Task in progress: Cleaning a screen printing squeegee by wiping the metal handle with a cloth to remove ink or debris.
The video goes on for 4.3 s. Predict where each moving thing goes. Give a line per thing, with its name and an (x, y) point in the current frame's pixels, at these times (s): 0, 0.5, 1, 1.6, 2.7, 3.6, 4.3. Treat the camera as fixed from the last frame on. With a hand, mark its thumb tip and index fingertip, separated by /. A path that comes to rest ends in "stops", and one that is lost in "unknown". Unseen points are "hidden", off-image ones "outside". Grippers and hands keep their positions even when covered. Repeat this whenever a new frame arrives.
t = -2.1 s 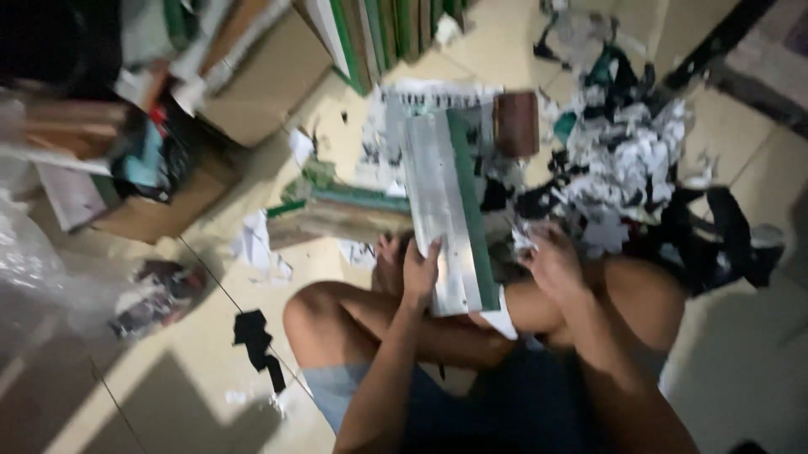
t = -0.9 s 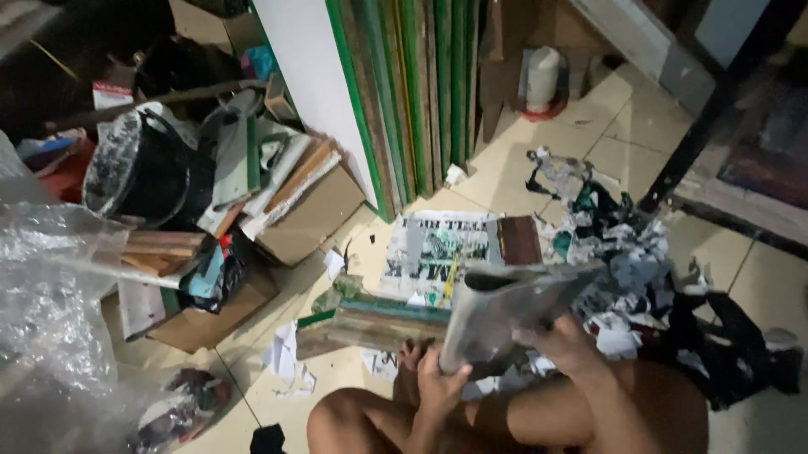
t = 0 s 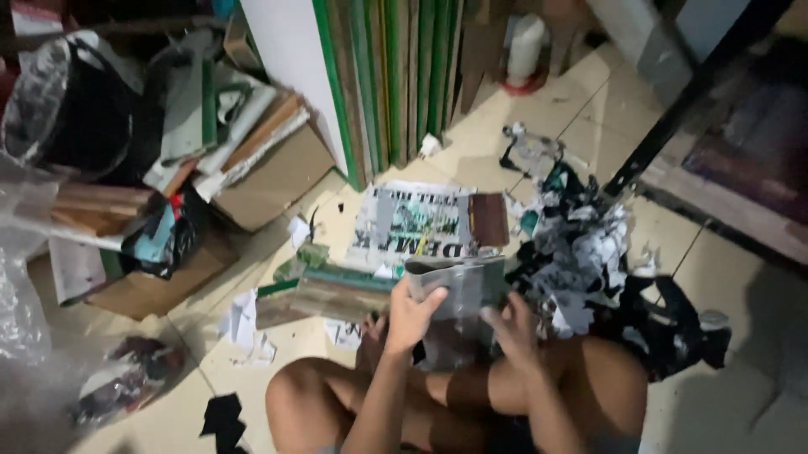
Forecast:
aluminum squeegee with green blade: (457, 309) (445, 300) (457, 289) (465, 289) (453, 318) (449, 298) (476, 305)
small stained white cloth scrap: (501, 306) (463, 263) (472, 237) (499, 245) (432, 260) (465, 222) (415, 268)
left hand: (446, 292)/(437, 281) (389, 243)/(399, 263) (412, 210)/(439, 228) (417, 210)/(426, 206) (416, 255)/(451, 253) (424, 273)/(412, 253) (470, 293)/(455, 276)
right hand: (493, 305)/(496, 295) (468, 273)/(467, 258) (475, 249)/(468, 236) (496, 245)/(496, 238) (440, 262)/(443, 274) (478, 207)/(470, 210) (420, 260)/(419, 262)

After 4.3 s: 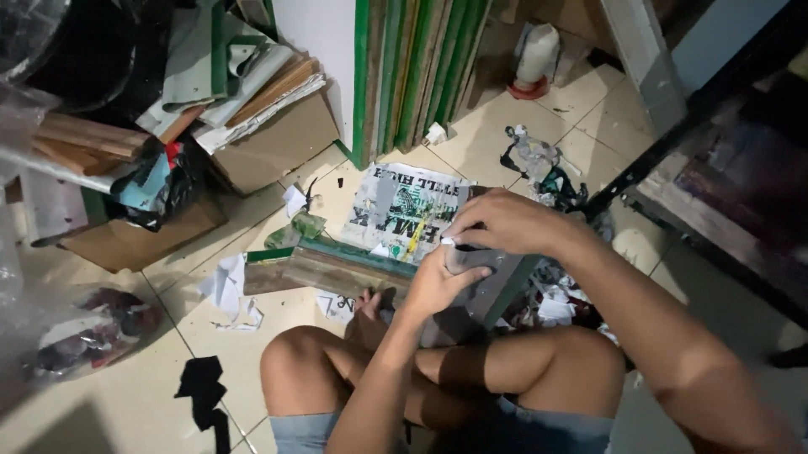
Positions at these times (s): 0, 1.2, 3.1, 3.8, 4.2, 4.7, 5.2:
aluminum squeegee with green blade: (486, 288) (464, 278) (456, 216) (391, 231) (385, 243) (403, 246) (423, 257)
small stained white cloth scrap: (448, 242) (548, 227) hidden hidden hidden hidden hidden
left hand: (483, 275)/(468, 258) (468, 247)/(453, 227) (423, 185)/(424, 199) (370, 246)/(363, 236) (367, 268)/(363, 256) (391, 272)/(380, 258) (416, 286)/(403, 261)
right hand: (455, 235)/(451, 238) (551, 237)/(552, 230) (468, 319)/(454, 302) (488, 288)/(494, 288) (487, 295)/(489, 288) (493, 299)/(498, 296) (491, 284)/(491, 278)

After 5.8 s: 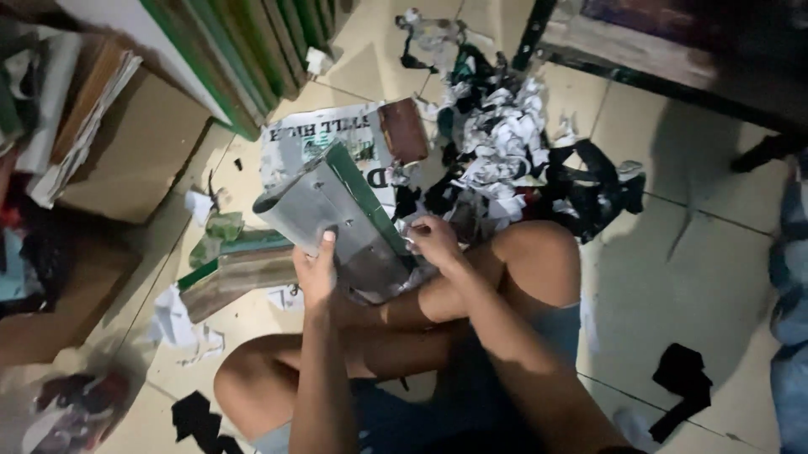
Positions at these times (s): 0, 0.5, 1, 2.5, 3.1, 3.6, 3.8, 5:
aluminum squeegee with green blade: (346, 222) (384, 159) (339, 206) (338, 223) (336, 218) (328, 225) stops
white cloth wad: hidden (499, 209) (477, 192) (435, 227) (369, 200) (341, 174) (325, 184) (319, 166)
left hand: (332, 232)/(320, 226) (378, 178)/(368, 170) (337, 213)/(327, 205) (319, 220)/(318, 215) (287, 191)/(292, 190) (256, 154)/(270, 179) (266, 162)/(275, 180) (270, 146)/(276, 162)
right hand: (404, 235)/(406, 231) (507, 184)/(512, 184) (481, 187)/(486, 192) (432, 212)/(426, 206) (371, 194)/(362, 180) (342, 174)/(333, 165) (328, 185)/(320, 182) (325, 175)/(319, 167)

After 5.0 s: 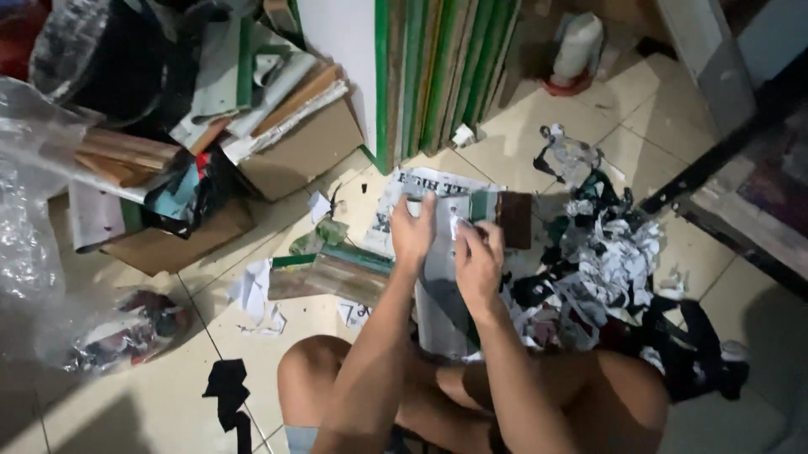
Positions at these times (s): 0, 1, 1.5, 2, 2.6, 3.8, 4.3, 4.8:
white cloth wad: (457, 224) (459, 207) (452, 233) (459, 257) (453, 208) (450, 244) (452, 283) (451, 266)
left hand: (430, 194)/(423, 206) (427, 197)/(427, 215) (422, 201)/(415, 213) (415, 198)/(409, 210) (422, 190)/(420, 207) (418, 193)/(409, 203) (421, 185)/(410, 193) (412, 186)/(409, 199)
right hand: (459, 234)/(458, 226) (462, 217)/(458, 219) (454, 235)/(452, 237) (463, 260)/(463, 261) (456, 219)/(451, 216) (453, 258)/(452, 258) (459, 294)/(456, 287) (457, 269)/(454, 266)

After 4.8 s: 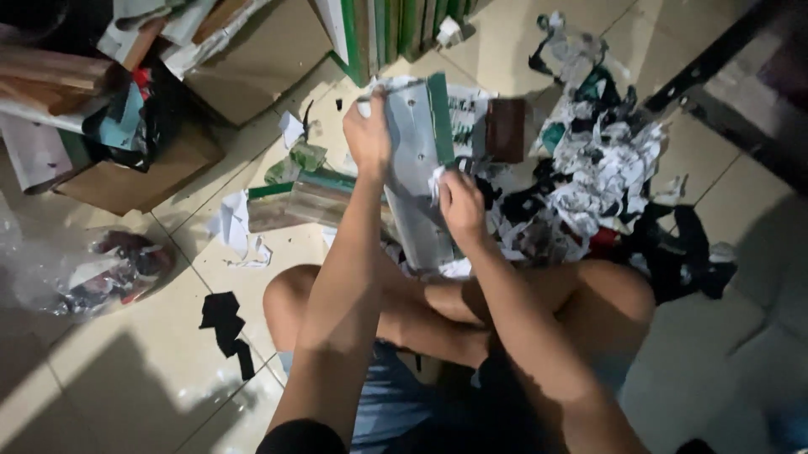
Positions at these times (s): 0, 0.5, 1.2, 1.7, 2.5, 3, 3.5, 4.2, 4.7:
aluminum squeegee with green blade: (422, 174) (417, 165) (410, 158) (415, 167) (411, 186) (416, 190) (416, 187) (422, 192) (421, 184)
white cloth wad: (437, 182) (439, 222) (440, 238) (409, 200) (392, 131) (401, 120) (393, 114) (382, 118) (391, 112)
left hand: (383, 87)/(383, 104) (369, 81)/(373, 103) (359, 82)/(358, 101) (357, 90)/(376, 107) (347, 109)/(371, 116) (354, 106)/(387, 121) (357, 112)/(389, 126) (364, 119)/(392, 124) (355, 116)/(382, 119)
right hand: (443, 185)/(440, 181) (450, 218)/(453, 232) (447, 235)/(447, 244) (410, 211)/(411, 204) (399, 138)/(394, 134) (404, 128)/(404, 131) (400, 131)/(398, 132) (387, 124)/(381, 120) (397, 129)/(396, 128)

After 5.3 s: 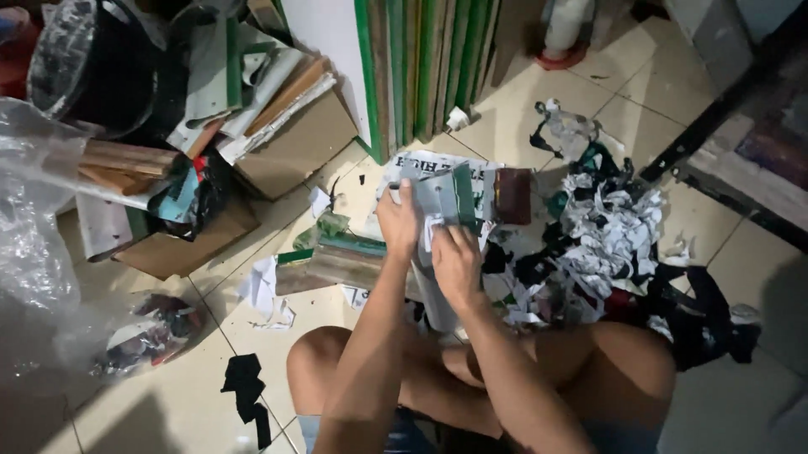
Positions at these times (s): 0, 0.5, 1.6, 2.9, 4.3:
white cloth wad: (433, 228) (448, 207) (446, 202) (439, 229) (472, 271)
left hand: (405, 183)/(408, 193) (424, 182)/(422, 196) (428, 181)/(425, 191) (420, 176)/(425, 183) (423, 174)/(422, 190)
right hand: (437, 230)/(434, 230) (454, 213)/(448, 213) (460, 189)/(459, 197) (445, 234)/(441, 233) (474, 269)/(476, 260)

